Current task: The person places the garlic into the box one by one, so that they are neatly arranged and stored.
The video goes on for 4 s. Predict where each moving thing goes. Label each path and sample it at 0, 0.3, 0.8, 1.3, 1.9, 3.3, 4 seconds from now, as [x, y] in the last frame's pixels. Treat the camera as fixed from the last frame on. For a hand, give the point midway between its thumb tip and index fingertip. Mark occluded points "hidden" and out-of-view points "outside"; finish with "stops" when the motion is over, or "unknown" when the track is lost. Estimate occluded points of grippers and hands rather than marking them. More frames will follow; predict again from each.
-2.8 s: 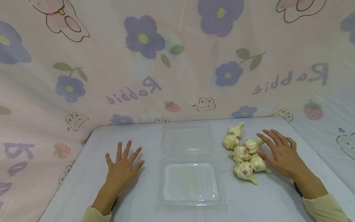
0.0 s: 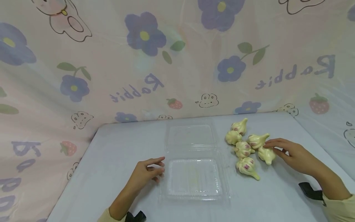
right hand: [272, 150] [276, 153] [271, 159] [273, 156] [270, 160] [265, 161] [262, 161]

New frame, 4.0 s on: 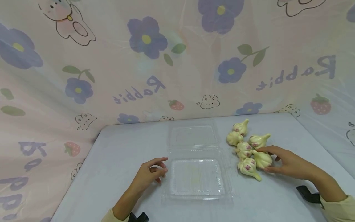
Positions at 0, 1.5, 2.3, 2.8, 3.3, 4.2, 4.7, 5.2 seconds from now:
garlic bulb: [263, 160] [261, 152] [251, 135] [236, 133] [223, 139] [208, 145] [203, 147] [189, 150]
left hand: [169, 166] [170, 165] [167, 160] [166, 155] [166, 158] [168, 161] stops
right hand: [263, 161] [265, 155] [254, 137] [239, 133] [226, 139] [209, 146] [203, 150] [190, 151]

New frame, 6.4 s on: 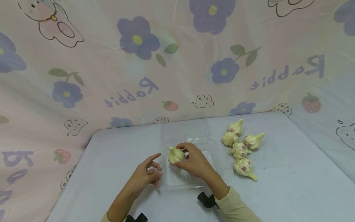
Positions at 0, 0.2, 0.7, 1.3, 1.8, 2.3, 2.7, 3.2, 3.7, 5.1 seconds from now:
garlic bulb: [176, 156] [175, 156] [173, 160] [173, 158] [172, 159] [172, 162] [174, 158] stops

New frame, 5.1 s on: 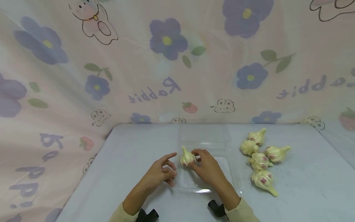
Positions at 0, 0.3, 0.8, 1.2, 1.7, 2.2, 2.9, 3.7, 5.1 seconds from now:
garlic bulb: [263, 180] [263, 180] [263, 180] [263, 180] [263, 180] [263, 180] [266, 182] [269, 184] [268, 178]
right hand: [192, 160] [193, 159] [193, 158] [193, 158] [195, 157] [208, 159] [247, 169] [268, 177] [272, 169]

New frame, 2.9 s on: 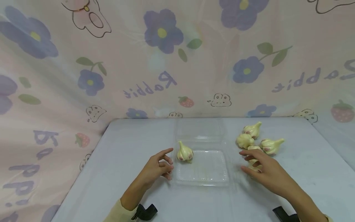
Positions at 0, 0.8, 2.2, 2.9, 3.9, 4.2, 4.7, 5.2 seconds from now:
right hand: [243, 162] [263, 169] [266, 162] [267, 164] [265, 174] [266, 174] [265, 172] [261, 168]

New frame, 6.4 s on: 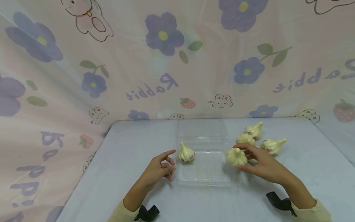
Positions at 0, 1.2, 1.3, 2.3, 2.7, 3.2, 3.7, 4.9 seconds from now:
garlic bulb: [237, 157] [224, 158] [223, 158] [209, 156] [207, 155] stops
right hand: [238, 157] [226, 160] [225, 160] [211, 157] [209, 156] stops

